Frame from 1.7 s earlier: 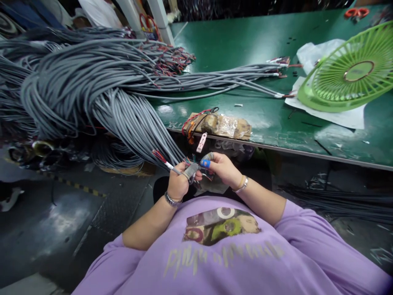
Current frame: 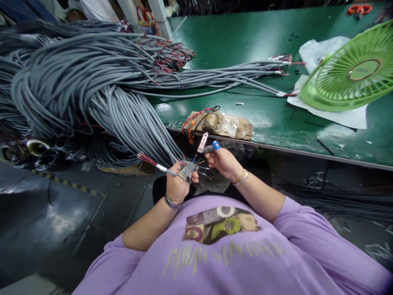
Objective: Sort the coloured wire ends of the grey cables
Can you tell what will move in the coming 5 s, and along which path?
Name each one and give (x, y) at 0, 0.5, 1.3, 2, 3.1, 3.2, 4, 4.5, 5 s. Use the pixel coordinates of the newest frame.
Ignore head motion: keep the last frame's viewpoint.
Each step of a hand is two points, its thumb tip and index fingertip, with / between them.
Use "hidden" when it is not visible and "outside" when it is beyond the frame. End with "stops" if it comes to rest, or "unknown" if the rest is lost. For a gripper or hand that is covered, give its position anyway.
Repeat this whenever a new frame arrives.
right hand: (212, 140)/(206, 152) (212, 134)/(202, 147) (211, 132)/(199, 144) (211, 134)/(203, 148) (208, 148)/(201, 161) (203, 160)/(202, 164) (204, 165)/(203, 163) (200, 164)/(203, 164) (209, 133)/(203, 148)

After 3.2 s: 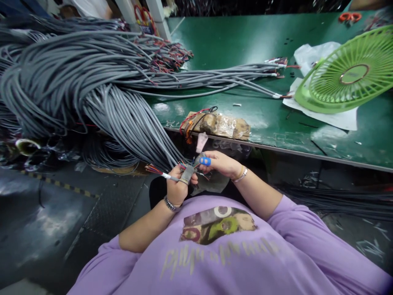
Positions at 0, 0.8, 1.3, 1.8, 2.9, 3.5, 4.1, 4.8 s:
grey cable ends with coloured wires: (187, 171) (188, 170) (187, 170) (186, 165) (187, 166) (187, 168) (188, 163) (193, 170)
left hand: (191, 168)/(190, 170) (197, 167)/(195, 171) (194, 166)/(193, 169) (194, 160)/(195, 163) (196, 161)/(197, 165) (195, 162)/(195, 167) (196, 162)/(194, 166) (194, 171)/(189, 178)
right hand: (201, 160)/(200, 165) (202, 165)/(201, 163) (198, 164)/(201, 164) (207, 134)/(201, 148) (207, 132)/(197, 144) (210, 130)/(196, 144) (207, 130)/(197, 142) (210, 137)/(201, 147)

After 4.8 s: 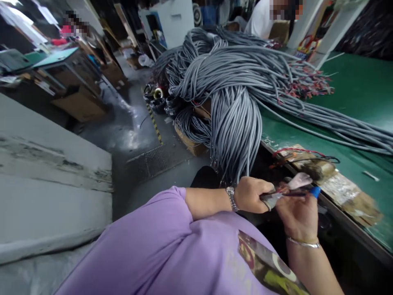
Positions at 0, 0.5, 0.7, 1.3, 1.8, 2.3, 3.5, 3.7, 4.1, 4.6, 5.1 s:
grey cable ends with coloured wires: (271, 197) (265, 198) (260, 193) (248, 194) (275, 213) (291, 216) (276, 206) (275, 203) (274, 201) (273, 195) (273, 206)
left hand: (275, 200)/(266, 200) (271, 201)/(267, 206) (269, 195)/(263, 203) (263, 195)/(258, 200) (271, 218)/(273, 214) (294, 220)/(284, 217) (285, 209)/(273, 214) (284, 206)/(272, 211) (283, 204)/(274, 205) (281, 197)/(270, 195) (279, 212)/(270, 210)
right hand: (316, 185)/(297, 186) (303, 204)/(297, 205) (302, 209)/(297, 210) (335, 229)/(327, 232) (290, 221)/(287, 216) (311, 221)/(304, 216) (292, 204)/(287, 202) (292, 202)/(287, 203) (290, 200)/(286, 202) (286, 200)/(285, 202) (283, 204)/(282, 204)

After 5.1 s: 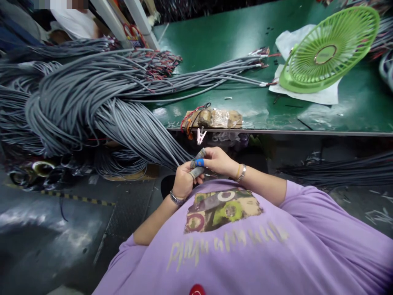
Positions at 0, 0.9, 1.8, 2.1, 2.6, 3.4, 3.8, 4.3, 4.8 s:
grey cable ends with coloured wires: (196, 169) (191, 165) (195, 154) (195, 155) (195, 157) (194, 157) (194, 156) (196, 156) (197, 160)
left hand: (203, 167)/(201, 171) (196, 162)/(195, 167) (202, 151)/(200, 156) (202, 152)/(199, 157) (200, 152)/(198, 157) (198, 153)/(197, 157) (197, 150)/(197, 153) (199, 151)/(199, 155) (201, 157)/(200, 160)
right hand: (193, 164)/(198, 163) (204, 145)/(211, 149) (204, 122)/(197, 136) (208, 122)/(197, 137) (203, 131)/(201, 140) (209, 123)/(197, 138) (205, 127)/(198, 138) (205, 123)/(197, 136) (202, 149)/(203, 152)

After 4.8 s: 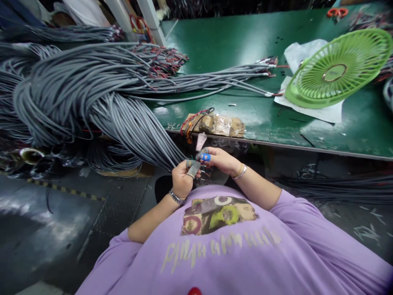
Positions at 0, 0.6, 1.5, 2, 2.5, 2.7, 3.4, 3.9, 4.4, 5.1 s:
right hand: (201, 157)/(201, 159) (204, 165)/(205, 161) (196, 163)/(201, 164) (206, 155)/(209, 160) (205, 136)/(203, 146) (206, 131)/(198, 145) (209, 130)/(197, 144) (203, 134)/(198, 145) (203, 133)/(197, 140) (202, 136)/(197, 143)

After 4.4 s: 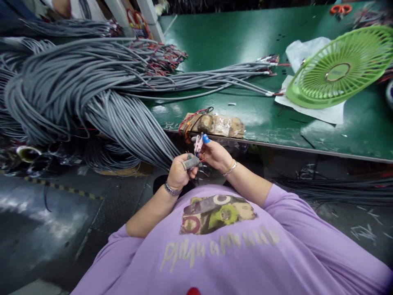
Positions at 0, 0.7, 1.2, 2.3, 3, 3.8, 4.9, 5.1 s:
grey cable ends with coloured wires: (192, 161) (191, 163) (192, 162) (192, 161) (198, 171) (195, 172) (185, 167) (185, 166)
left hand: (199, 158)/(196, 164) (197, 159)/(195, 165) (198, 157)/(195, 163) (196, 157)/(195, 160) (209, 172)/(204, 175) (201, 170)/(201, 176) (188, 161)/(189, 166) (191, 161)/(192, 167)
right hand: (202, 133)/(196, 140) (201, 136)/(196, 143) (202, 132)/(196, 141) (204, 131)/(197, 143) (198, 165)/(201, 165) (196, 166)/(200, 165) (201, 160)/(204, 163) (210, 139)/(207, 150)

